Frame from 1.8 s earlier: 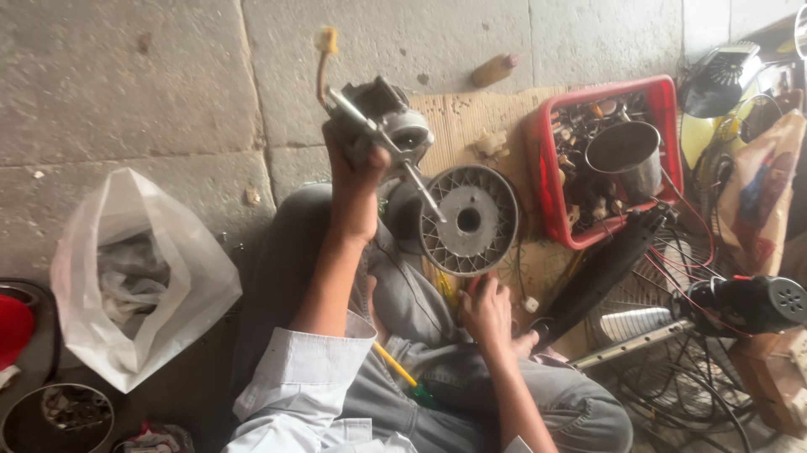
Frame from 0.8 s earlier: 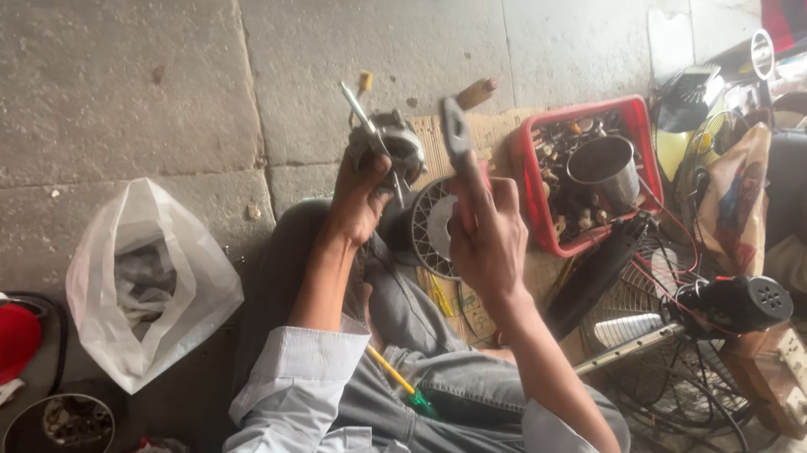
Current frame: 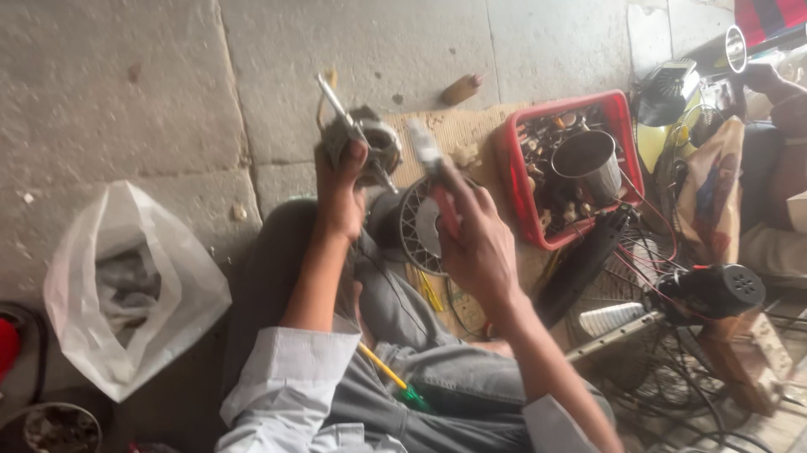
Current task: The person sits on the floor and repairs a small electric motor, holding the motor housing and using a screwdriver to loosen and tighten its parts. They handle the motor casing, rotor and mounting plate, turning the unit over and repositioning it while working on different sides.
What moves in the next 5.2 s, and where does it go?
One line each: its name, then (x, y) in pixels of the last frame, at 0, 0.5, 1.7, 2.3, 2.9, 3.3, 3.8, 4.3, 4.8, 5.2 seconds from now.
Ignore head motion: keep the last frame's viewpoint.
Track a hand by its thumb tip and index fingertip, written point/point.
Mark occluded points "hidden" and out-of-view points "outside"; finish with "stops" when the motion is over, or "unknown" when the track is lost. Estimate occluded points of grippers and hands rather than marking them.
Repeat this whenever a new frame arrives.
small metal electric motor: (366, 145) (365, 151) (381, 166) (382, 167) (369, 160) (308, 122) (330, 130) (338, 127) (333, 129) (327, 135)
red-handled pliers: (439, 179) (446, 224) (446, 228) (448, 228) (446, 224) (451, 245) (451, 245) (451, 245) (451, 245) (452, 230)
left hand: (361, 142)/(353, 117) (398, 189)/(327, 129) (416, 212)/(341, 141) (416, 214)/(343, 141) (405, 204)/(339, 135) (278, 129)/(289, 93) (302, 145)/(329, 120) (316, 118)/(337, 95) (301, 118)/(331, 98) (293, 132)/(313, 107)
right hand: (445, 226)/(451, 168) (423, 247)/(440, 220) (428, 253)/(434, 238) (442, 236)/(427, 255) (432, 243)/(436, 224) (366, 218)/(404, 142) (316, 270)/(341, 170) (325, 261)/(322, 220) (368, 162)/(386, 151) (412, 267)/(433, 240)

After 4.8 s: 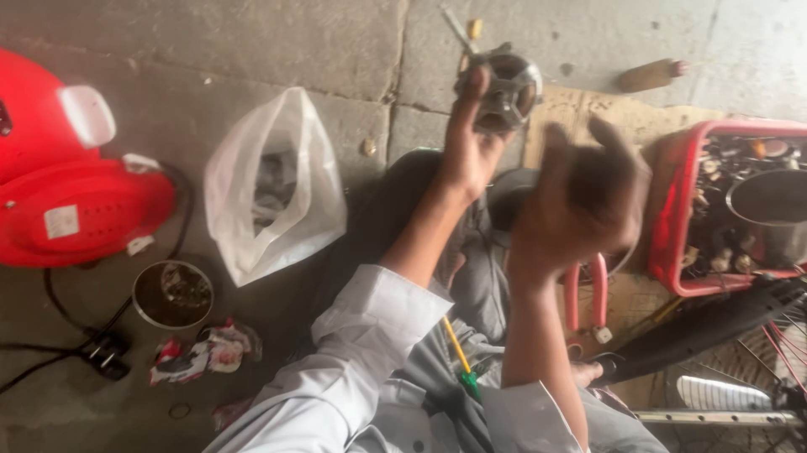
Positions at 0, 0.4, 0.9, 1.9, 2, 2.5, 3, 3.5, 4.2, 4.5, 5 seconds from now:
small metal electric motor: (503, 91) (491, 96) (506, 119) (562, 183) (567, 183) (589, 177) (599, 181) (567, 175) (635, 247) (618, 237) (624, 231)
red-handled pliers: (585, 279) (602, 245) (551, 244) (573, 288) stops
left hand: (478, 70)/(512, 55) (459, 83)/(482, 61) (505, 166)/(459, 81) (559, 233)/(541, 149) (578, 231)/(552, 138) (624, 224)/(595, 109) (597, 235)/(592, 142) (565, 218)/(520, 127) (647, 244)/(619, 211) (614, 230)/(604, 214) (609, 224)/(598, 211)
right hand: (541, 140)/(570, 133) (538, 267)/(579, 249) (548, 310)/(562, 288) (578, 328)/(578, 322) (583, 322)/(584, 323) (365, 137)/(357, 103) (640, 353)/(660, 355) (651, 353)/(670, 353) (666, 347)/(680, 343) (650, 337)/(663, 333) (624, 314)/(689, 297)

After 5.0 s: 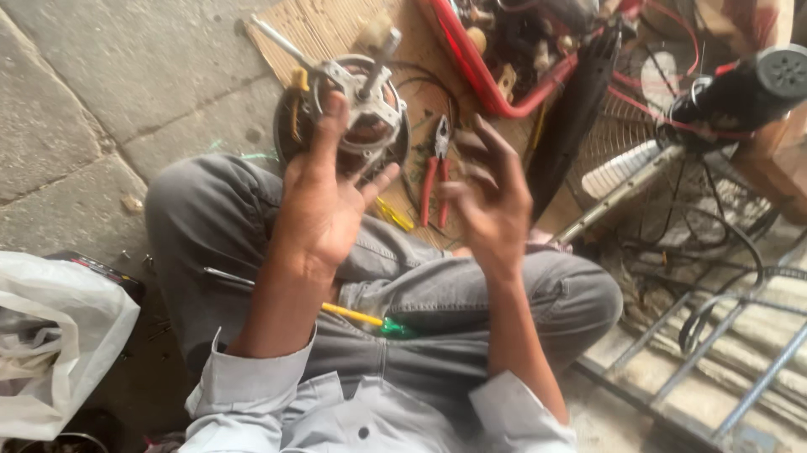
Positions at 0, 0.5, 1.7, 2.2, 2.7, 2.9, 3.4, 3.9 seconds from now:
small metal electric motor: (359, 107) (364, 114) (347, 125) stops
long thin metal bolt: hidden hidden hidden hidden (510, 147) (422, 175) (369, 183) hidden
left hand: (327, 114)/(347, 101) (301, 144)/(331, 124) (183, 88)/(199, 87) (232, 51)/(248, 52) (238, 67)/(246, 51) (215, 75)/(239, 78) (210, 78)/(230, 80) (188, 81)/(220, 87)
right hand: (436, 177)/(479, 118) (344, 164)/(392, 74) (457, 114)/(457, 103) (494, 88)/(492, 78) (540, 145)/(561, 156) (445, 185)/(464, 184) (379, 198)/(382, 197) (385, 192)/(395, 178)

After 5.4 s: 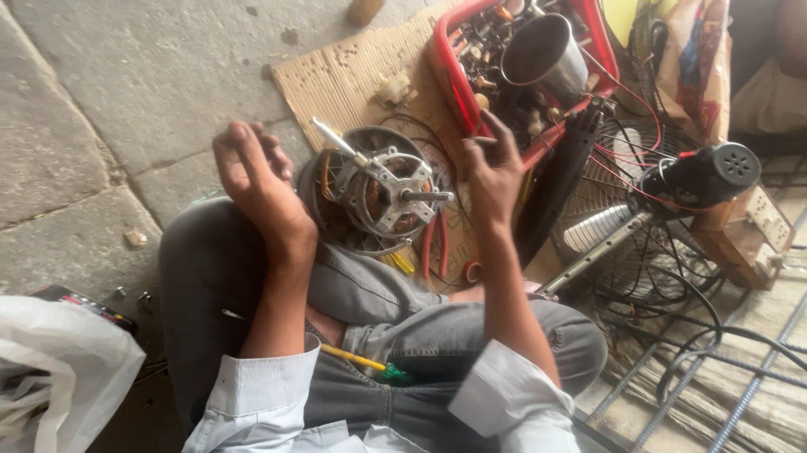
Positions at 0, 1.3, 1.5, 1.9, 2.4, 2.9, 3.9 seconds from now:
green-handled screwdriver with yellow shaft: (357, 360) (357, 360) (357, 360) (340, 354) (395, 375) (630, 266) (615, 253)
left hand: (234, 128)/(256, 130) (229, 133)/(248, 133) (215, 132)/(241, 134) (197, 221)/(212, 219) (332, 332)/(341, 311) (446, 269)/(461, 233) (447, 242)/(456, 208)
right hand: (468, 140)/(488, 108) (442, 168)/(434, 129) (554, 175)/(563, 147) (377, 379)/(376, 353) (473, 425)/(464, 408) outside outside

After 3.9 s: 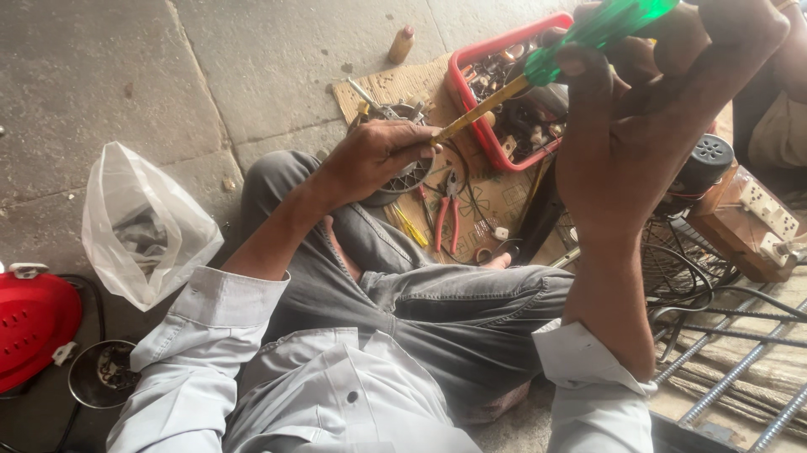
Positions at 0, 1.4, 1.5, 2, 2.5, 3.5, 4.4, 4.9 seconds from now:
green-handled screwdriver with yellow shaft: (498, 98) (490, 77) (481, 67) (487, 88) (490, 72) (482, 92) (484, 69) (466, 94)
left hand: (429, 155)/(437, 136) (446, 139)/(440, 121) (438, 134)/(442, 114) (454, 141)/(452, 111) (452, 141)/(449, 113) (451, 142)/(452, 111) (431, 134)/(429, 116) (430, 154)/(424, 124)
right hand: (597, 66)/outside (564, 21)/outside (553, 26)/outside (529, 36)/outside (534, 18)/outside (517, 16)/(540, 17) (525, 11)/outside (490, 38)/outside

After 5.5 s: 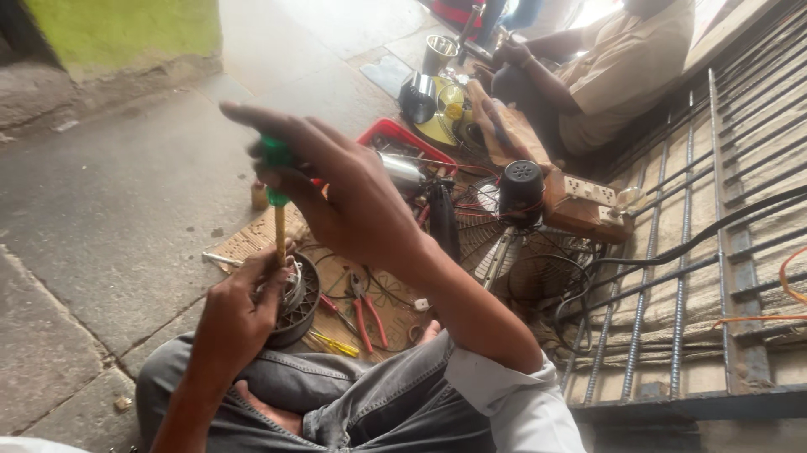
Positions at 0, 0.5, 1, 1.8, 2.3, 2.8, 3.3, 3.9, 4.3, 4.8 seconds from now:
small metal electric motor: (291, 287) (291, 287) (291, 287) (291, 287) (275, 275) (276, 276) (280, 278) stops
green-handled screwdriver with yellow shaft: (279, 218) (279, 231) (278, 222) (278, 222) (277, 234) (339, 188) (327, 187) (316, 190) (301, 173) (304, 176)
left hand: (293, 279)/(282, 257) (296, 279)/(277, 261) (289, 273)/(285, 262) (287, 275)/(283, 259) (315, 284)/(235, 269) (305, 290)/(240, 246) (293, 312)/(259, 240) (296, 300)/(250, 232) (316, 199)/(293, 190) (310, 217)/(293, 201)
right hand: (251, 187)/(243, 123) (239, 204)/(232, 134) (250, 185)/(241, 114) (248, 194)/(248, 117) (250, 214)/(245, 130) (351, 167)/(406, 101) (354, 163)/(402, 102) (330, 156)/(364, 121) (312, 151)/(319, 159) (292, 190)/(294, 173)

